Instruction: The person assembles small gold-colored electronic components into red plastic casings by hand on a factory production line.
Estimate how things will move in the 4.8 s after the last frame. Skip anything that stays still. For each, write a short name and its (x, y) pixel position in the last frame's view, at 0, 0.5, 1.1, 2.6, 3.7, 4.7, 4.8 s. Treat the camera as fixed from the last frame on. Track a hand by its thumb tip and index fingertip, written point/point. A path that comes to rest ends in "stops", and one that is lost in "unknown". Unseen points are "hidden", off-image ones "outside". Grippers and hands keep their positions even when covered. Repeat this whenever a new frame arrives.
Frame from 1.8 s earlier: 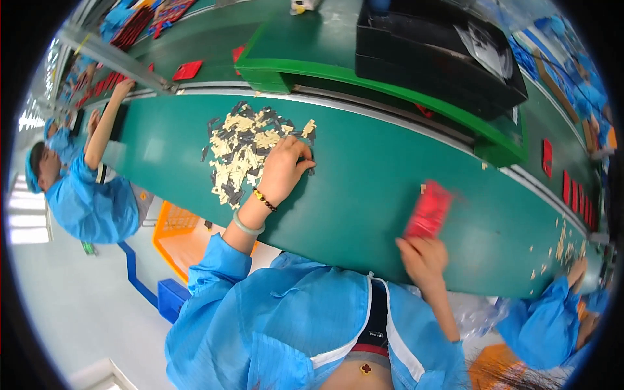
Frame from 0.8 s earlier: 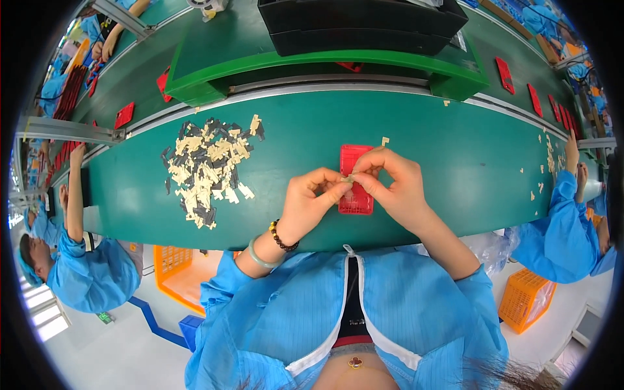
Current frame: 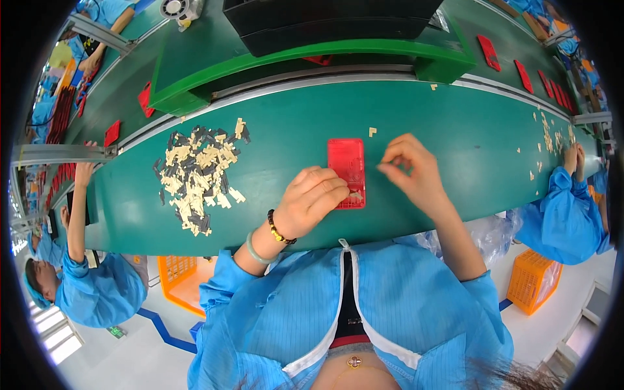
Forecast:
small black adhesive component with gold backing: (351, 190) (347, 191) (338, 143) (350, 144) (348, 145) hidden hidden
left hand: (343, 197)/(344, 192) (341, 198)/(341, 191) (320, 159)/(324, 138) unknown
right hand: (384, 167)/(390, 158) (349, 197)/(358, 187) (352, 152)/(356, 145) (354, 140)/(357, 142) (358, 148)/(360, 145) (362, 82)/(361, 62) (357, 85)/(354, 66)

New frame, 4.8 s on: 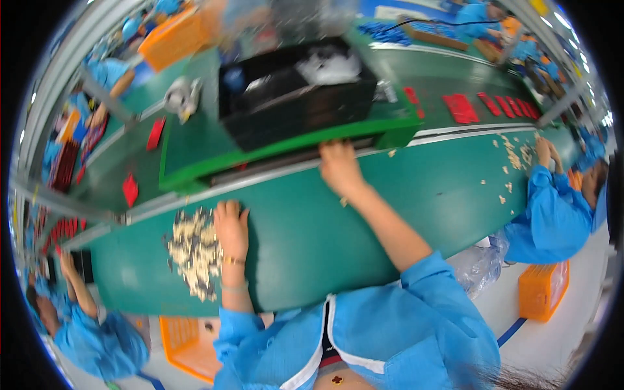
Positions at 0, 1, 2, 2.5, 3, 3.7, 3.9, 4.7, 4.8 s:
red plastic casing: (456, 108) (448, 113) (308, 241) (308, 241) (308, 241) (308, 241) (308, 241) (312, 242) (315, 242)
small black adhesive component with gold backing: hidden hidden (299, 224) (316, 231) hidden hidden hidden hidden hidden
left hand: (245, 213)/(238, 206) (237, 223)/(236, 221) (299, 230)/(298, 225) (307, 239)/(307, 235) (338, 265)/(336, 263) (342, 278)/(335, 279) (332, 275)/(330, 267) (327, 248)/(333, 233) (321, 242)/(326, 226)
right hand: (326, 164)/(321, 148) (447, 129)/(450, 123) (304, 227)/(302, 223) (318, 244)/(318, 239) (356, 239)/(354, 236) (353, 265)/(351, 257) (343, 272)/(344, 259) (348, 245)/(345, 233) (335, 243)/(334, 234)

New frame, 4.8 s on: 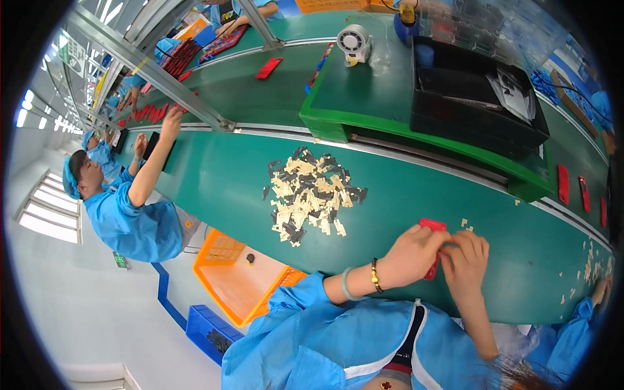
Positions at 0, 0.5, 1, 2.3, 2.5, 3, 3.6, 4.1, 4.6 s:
red plastic casing: (584, 193) (584, 193) (584, 193) (584, 193) (584, 193) (584, 193) (584, 193) (578, 185) (482, 250)
left hand: (432, 246)/(446, 234) (423, 263)/(432, 239) (423, 261)/(431, 238) (434, 246)/(438, 223) (404, 248)/(399, 214) (312, 203)/(290, 177) (272, 189)/(270, 180) (258, 191)/(258, 179) (412, 208)/(416, 202)
right hand: (442, 253)/(447, 245) (440, 220)/(441, 224) (435, 221)/(436, 224) (420, 281)/(424, 271) (420, 281)/(425, 271) (416, 195)/(419, 175) (551, 228)/(563, 218) (562, 199)/(568, 191) (453, 278)/(464, 271)

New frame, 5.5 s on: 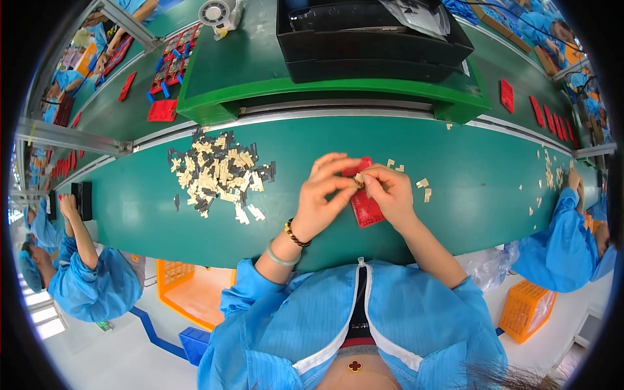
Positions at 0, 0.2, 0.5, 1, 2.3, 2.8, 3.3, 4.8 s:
red plastic casing: (365, 193) (365, 193) (365, 193) (365, 193) (368, 193) (365, 192) (366, 193) (351, 161)
small black adhesive component with gold backing: (359, 180) (375, 207) hidden hidden (360, 154) (354, 163) (356, 165) hidden
left hand: (354, 185)/(354, 181) (368, 214)/(367, 210) (362, 210)/(362, 205) (363, 215)/(364, 209) (348, 192)/(352, 171) (360, 200)/(360, 178) (359, 200)/(357, 178) (341, 165)/(326, 133)
right hand: (361, 187)/(359, 178) (405, 176)/(408, 170) (365, 217)/(375, 204) (367, 219)/(378, 207) (366, 153)/(372, 157) (359, 159)/(364, 161) (357, 162)/(363, 163) (358, 190)/(357, 179)

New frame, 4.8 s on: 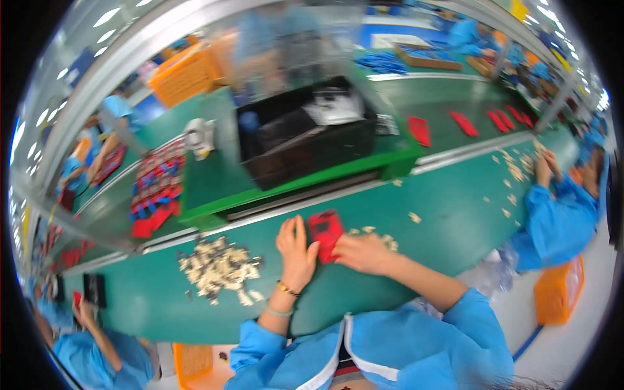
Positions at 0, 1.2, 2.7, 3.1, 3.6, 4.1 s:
red plastic casing: (464, 123) (468, 130) (347, 271) stops
small black adhesive component with gold backing: hidden hidden (285, 253) (322, 248) (336, 269) (340, 267)
left hand: (321, 241)/(304, 219) (336, 250)/(321, 225) (285, 272)/(284, 257) (317, 260)/(322, 254) (333, 273)/(333, 267) (339, 276)/(341, 272)
right hand: (340, 258)/(337, 249) (470, 137)/(475, 134) (314, 248)/(307, 252) (321, 252)/(321, 242) (336, 268)/(330, 260) (343, 261)/(336, 267)

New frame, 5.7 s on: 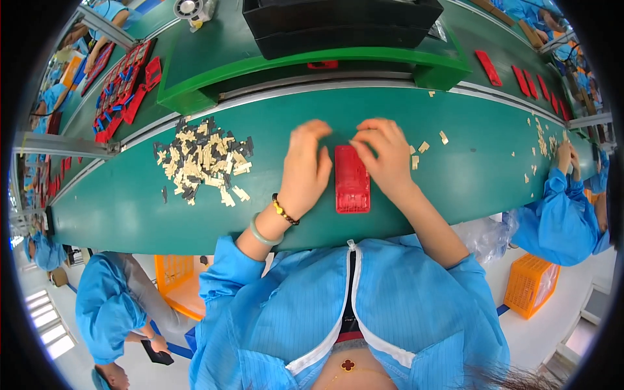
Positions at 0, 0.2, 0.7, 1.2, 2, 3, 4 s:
red plastic casing: (521, 80) (521, 80) (521, 80) (521, 80) (521, 80) (521, 80) (506, 72)
small black adhesive component with gold backing: (344, 138) (354, 150) (350, 151) (357, 151) hidden hidden hidden
left hand: (332, 164)/(334, 143) (354, 191)/(354, 169) (354, 190)/(354, 169) (354, 192)/(354, 173) (360, 172)/(361, 150) (226, 164)/(223, 160) (180, 172)/(180, 159)
right hand: (354, 148)/(359, 147) (359, 147)/(360, 152) (355, 148)/(359, 154) (365, 156)/(368, 147) (362, 215)/(362, 204) (394, 112)/(385, 99) (494, 98)/(497, 93)

